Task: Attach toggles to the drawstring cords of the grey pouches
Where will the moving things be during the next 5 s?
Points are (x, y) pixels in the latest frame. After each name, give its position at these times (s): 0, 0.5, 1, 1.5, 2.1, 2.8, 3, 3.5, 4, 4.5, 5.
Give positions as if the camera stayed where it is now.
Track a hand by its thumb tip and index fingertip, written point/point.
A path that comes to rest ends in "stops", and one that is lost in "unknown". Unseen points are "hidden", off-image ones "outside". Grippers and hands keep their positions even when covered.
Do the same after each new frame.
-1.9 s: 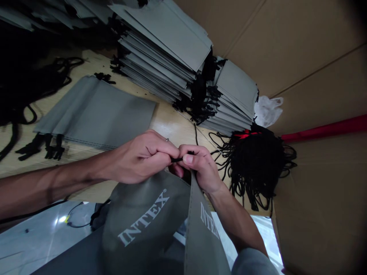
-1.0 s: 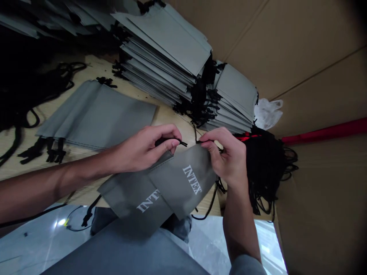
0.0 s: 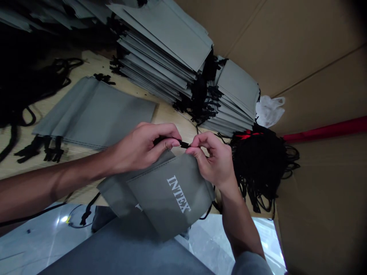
large grey INTEX drawstring pouch: (119, 196) (118, 195) (119, 195) (146, 167) (151, 128) (156, 196) (141, 185) (145, 189) (141, 187) (138, 190) (135, 193)
small grey INTEX drawstring pouch: (171, 195) (171, 194) (171, 194) (176, 190) (190, 189) (212, 219) (189, 207) (192, 182) (186, 189) (186, 188) (183, 191)
left hand: (179, 142)/(179, 144) (179, 143)/(179, 145) (179, 143)/(179, 146) (167, 113)/(170, 113) (111, 64)/(106, 59) (162, 82)/(175, 125) (180, 144)/(180, 140) (181, 136)/(177, 135) (181, 139)/(179, 135) (177, 137)/(176, 137) (176, 140)/(176, 141)
right hand: (186, 149)/(192, 149) (187, 148)/(193, 149) (186, 148)/(193, 149) (198, 147)/(197, 146) (197, 153)/(189, 133) (196, 147)/(198, 161) (169, 161)/(186, 168) (196, 137)/(189, 132) (189, 146)/(181, 138) (182, 147)/(192, 148) (176, 150)/(189, 150)

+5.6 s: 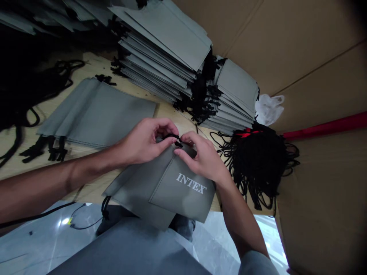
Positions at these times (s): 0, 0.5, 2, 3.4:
large grey INTEX drawstring pouch: (136, 187) (142, 187) (139, 190) (98, 117)
small grey INTEX drawstring pouch: (183, 187) (187, 183) (185, 186) (195, 191)
left hand: (178, 140)/(179, 136) (178, 138)/(174, 134) (177, 139)/(176, 138) (95, 85)/(87, 79)
right hand: (174, 153)/(179, 144) (183, 144)/(182, 143) (185, 146)/(184, 144) (182, 152)/(184, 153)

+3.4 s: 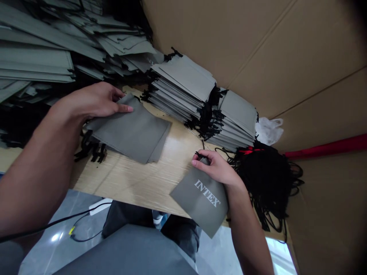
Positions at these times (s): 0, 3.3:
large grey INTEX drawstring pouch: (131, 131) (143, 128)
small grey INTEX drawstring pouch: (202, 199) (211, 216)
left hand: (131, 108)/(125, 104) (191, 162)/(213, 149)
right hand: (191, 162)/(193, 164) (187, 203)/(185, 197)

